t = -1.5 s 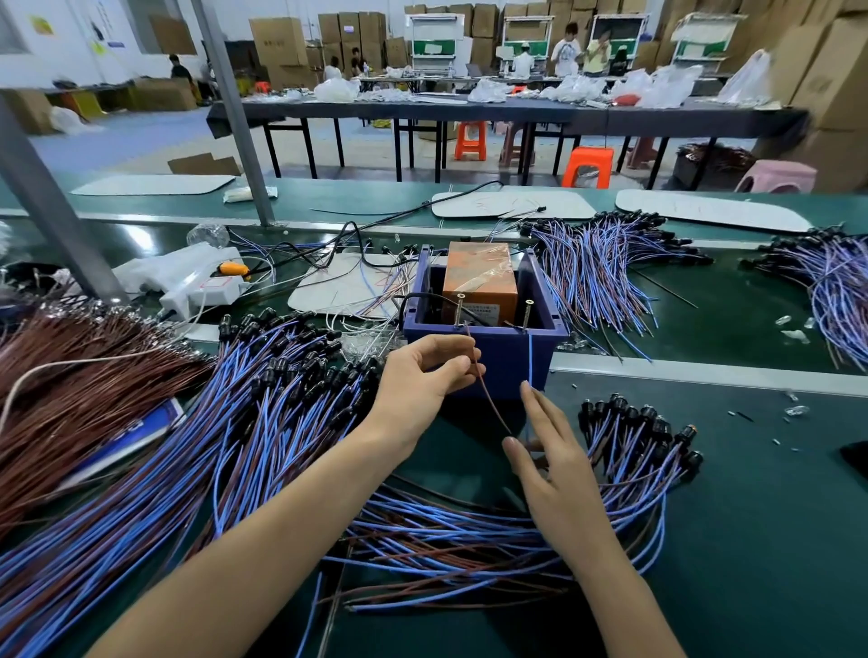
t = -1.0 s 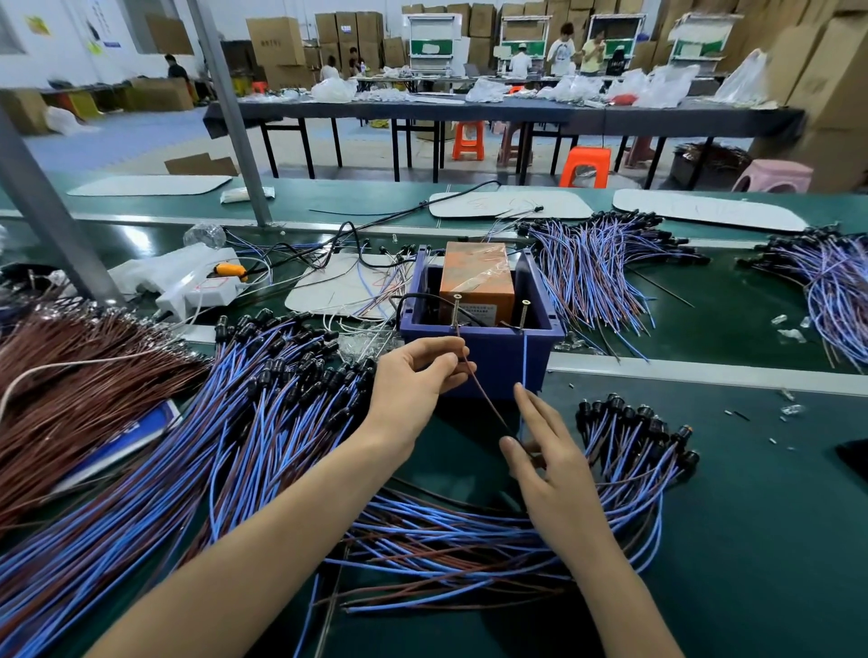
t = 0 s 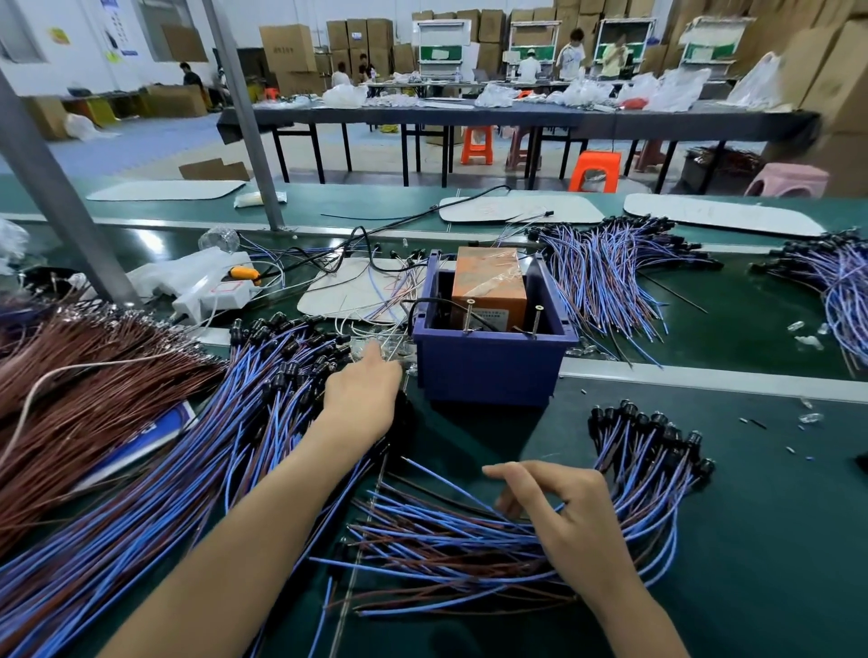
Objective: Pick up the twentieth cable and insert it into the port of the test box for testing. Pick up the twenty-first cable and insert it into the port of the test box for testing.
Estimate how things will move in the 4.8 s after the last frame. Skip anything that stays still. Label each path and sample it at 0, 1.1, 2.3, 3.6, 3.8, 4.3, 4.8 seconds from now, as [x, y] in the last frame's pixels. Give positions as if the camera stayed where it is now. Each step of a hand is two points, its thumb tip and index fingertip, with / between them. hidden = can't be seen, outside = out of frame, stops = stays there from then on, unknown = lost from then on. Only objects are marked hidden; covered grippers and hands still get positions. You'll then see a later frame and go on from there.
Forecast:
blue and brown cable with black socket: hidden [367, 500] [560, 500] [548, 469] [549, 465] [544, 459] [543, 461]
left hand: [372, 393]/[384, 380] [515, 432]/[526, 406] [492, 409]/[500, 412] [471, 369]/[474, 370] [466, 364]/[470, 365] stops
right hand: [507, 462]/[480, 471] [506, 452]/[462, 443] [519, 451]/[508, 433] [556, 448]/[538, 406] [557, 444]/[539, 401] [550, 434]/[534, 392] [549, 434]/[532, 391]

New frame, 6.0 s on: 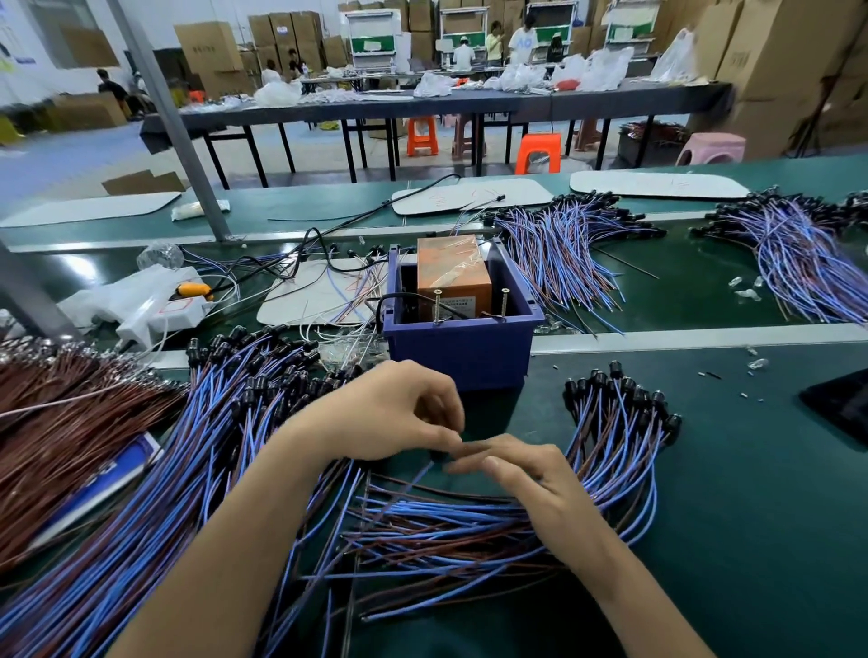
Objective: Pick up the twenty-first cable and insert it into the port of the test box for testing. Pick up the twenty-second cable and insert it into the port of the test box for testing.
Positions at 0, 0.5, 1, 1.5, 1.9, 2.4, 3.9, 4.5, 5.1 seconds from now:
blue and brown cable with black socket: [359, 529] [348, 553] [507, 399] [525, 428] [519, 448] [524, 455] [511, 461] stops
left hand: [461, 444]/[460, 433] [473, 431]/[480, 423] [435, 412]/[455, 418] [441, 419]/[455, 413] [449, 410]/[448, 395] [464, 358]/[473, 352] [442, 355]/[453, 349] [432, 349]/[441, 346] [430, 350]/[440, 352]
right hand: [480, 455]/[443, 466] [471, 447]/[423, 454] [643, 392]/[647, 363] [569, 438]/[558, 389] [508, 444]/[481, 438] [519, 430]/[497, 403] [538, 423]/[522, 388] [528, 426]/[516, 384] [523, 429]/[506, 394]

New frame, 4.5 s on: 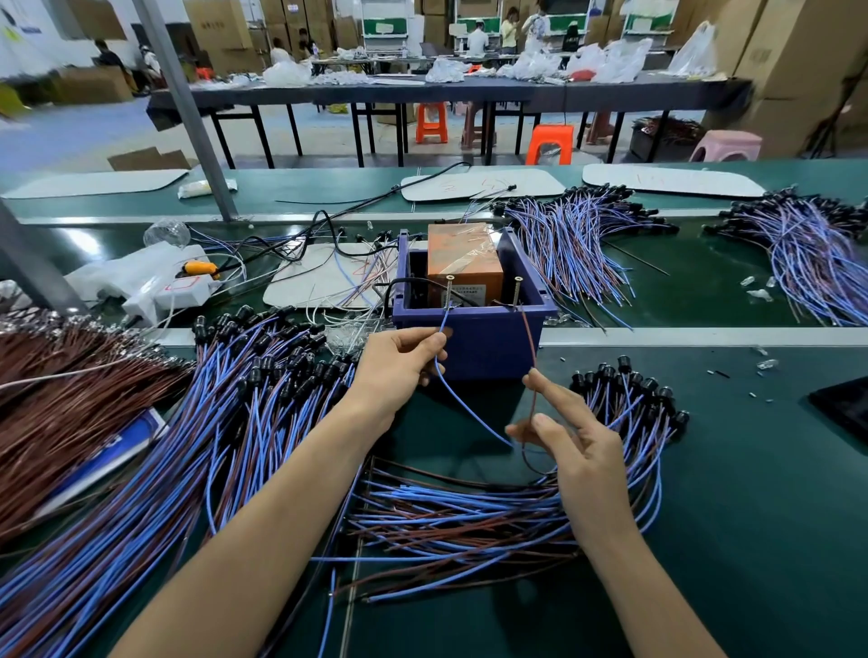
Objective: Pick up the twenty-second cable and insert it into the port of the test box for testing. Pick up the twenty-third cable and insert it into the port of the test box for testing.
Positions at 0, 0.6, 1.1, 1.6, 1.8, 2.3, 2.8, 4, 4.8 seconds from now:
blue and brown cable with black socket: [518, 449] [517, 455] [516, 454] [516, 453] [516, 454] [531, 462] [520, 451] [512, 443] [528, 406]
left hand: [441, 335]/[451, 332] [439, 337]/[449, 339] [442, 335]/[452, 337] [445, 328]/[453, 336] [446, 331]/[457, 341] [454, 328]/[467, 333] [451, 316]/[465, 328] [442, 303]/[459, 328] [429, 281]/[431, 289]
right hand: [536, 416]/[526, 374] [531, 419]/[515, 383] [529, 418]/[513, 382] [530, 417]/[515, 381] [529, 416]/[513, 382] [572, 358]/[561, 332] [530, 326]/[505, 338] [512, 325]/[487, 338] [537, 290]/[526, 305]

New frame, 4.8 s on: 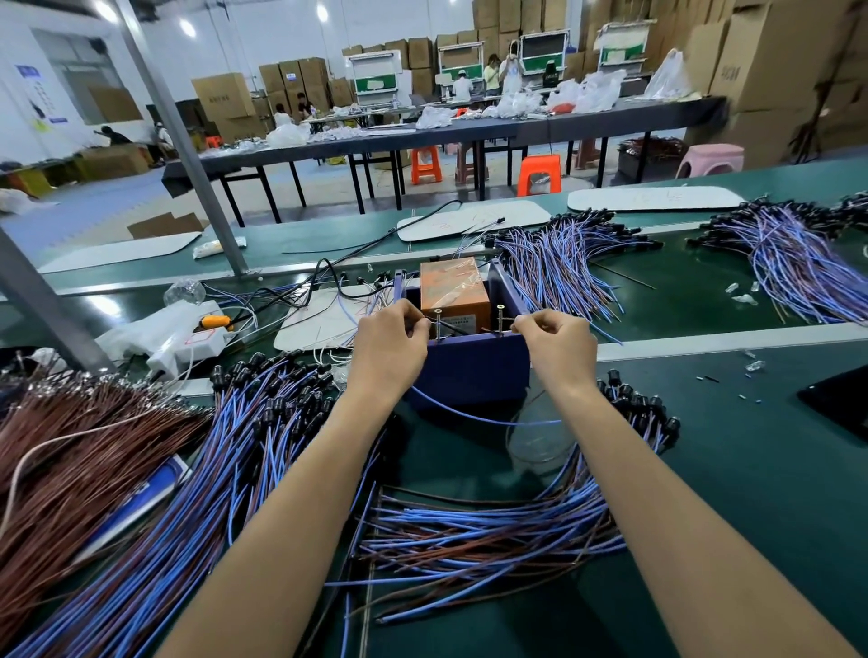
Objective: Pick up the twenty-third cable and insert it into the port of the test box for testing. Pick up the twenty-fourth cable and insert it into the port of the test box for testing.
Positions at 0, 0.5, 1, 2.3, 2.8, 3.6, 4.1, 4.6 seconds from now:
blue and brown cable with black socket: [522, 423] [520, 426] [517, 426] [479, 497] [476, 515] hidden hidden hidden
blue and brown cable with black socket: hidden hidden hidden hidden hidden [508, 443] [525, 487] [534, 475]
left hand: [420, 315]/[423, 322] [430, 322]/[434, 323] [430, 321]/[433, 321] [394, 440]/[411, 449] [377, 485]/[391, 465] [466, 467]/[483, 459] [440, 449]/[442, 449] [470, 389]/[459, 359]
right hand: [519, 315]/[510, 330] [512, 320]/[511, 325] [510, 316]/[509, 322] [492, 433]/[455, 470] [485, 486]/[502, 488] [584, 342]/[567, 349] [587, 372]/[626, 406] [471, 401]/[470, 404]

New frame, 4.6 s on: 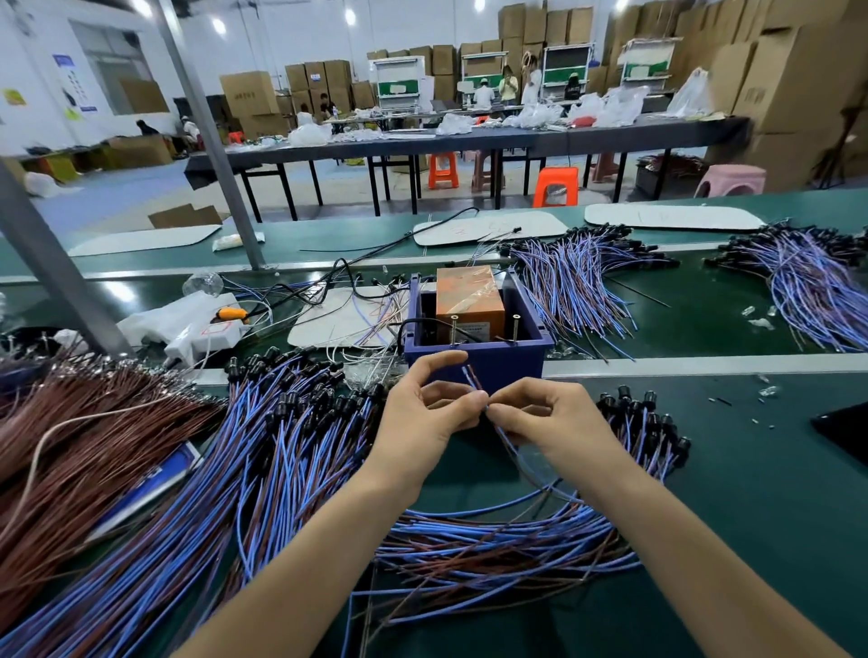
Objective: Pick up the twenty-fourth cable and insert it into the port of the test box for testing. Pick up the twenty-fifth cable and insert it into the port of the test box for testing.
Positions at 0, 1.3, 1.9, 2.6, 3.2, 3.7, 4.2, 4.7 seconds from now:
blue and brown cable with black socket: [542, 486] [540, 428] [524, 492] [482, 526] hidden hidden hidden hidden
blue and brown cable with black socket: hidden hidden hidden hidden [412, 505] [532, 493] [551, 478] [554, 421]
left hand: [482, 397]/[474, 366] [443, 340]/[448, 336] [459, 407]/[463, 392] [365, 451]/[397, 432] [477, 467]/[486, 432] [430, 469]/[432, 476] [491, 409]/[493, 409] [463, 358]/[469, 362]
right hand: [483, 409]/[482, 411] [539, 324]/[537, 328] [502, 382]/[495, 406] [454, 521]/[462, 526] [507, 390]/[499, 395] [627, 395]/[676, 336] [490, 429]/[490, 431] [550, 340]/[536, 341]

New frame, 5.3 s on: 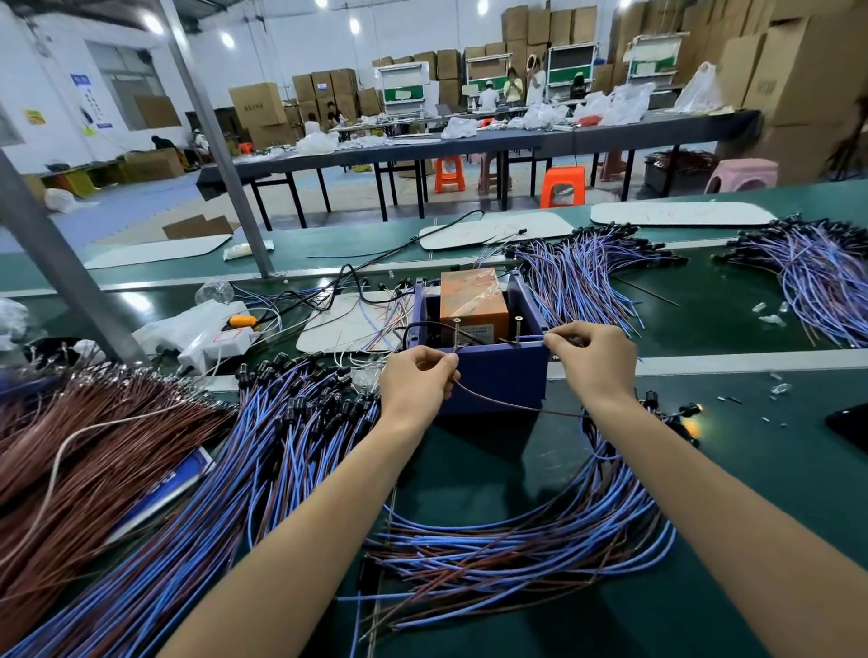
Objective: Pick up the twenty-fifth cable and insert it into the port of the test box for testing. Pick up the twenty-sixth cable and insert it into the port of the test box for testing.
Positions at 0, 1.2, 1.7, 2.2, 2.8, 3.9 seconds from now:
blue and brown cable with black socket: [563, 414] [522, 514] [529, 509] [542, 499] hidden hidden
blue and brown cable with black socket: hidden hidden hidden [345, 512] [395, 468] [547, 463]
left hand: [452, 354]/[456, 365] [422, 518]/[425, 514] [358, 457]/[371, 437] [408, 434]/[418, 439] [405, 472]/[423, 456] [469, 369]/[481, 368]
right hand: [548, 332]/[545, 333] [456, 524]/[432, 524] [448, 515]/[424, 510] [454, 476]/[437, 455] [487, 383]/[486, 391] [482, 394]/[477, 391]

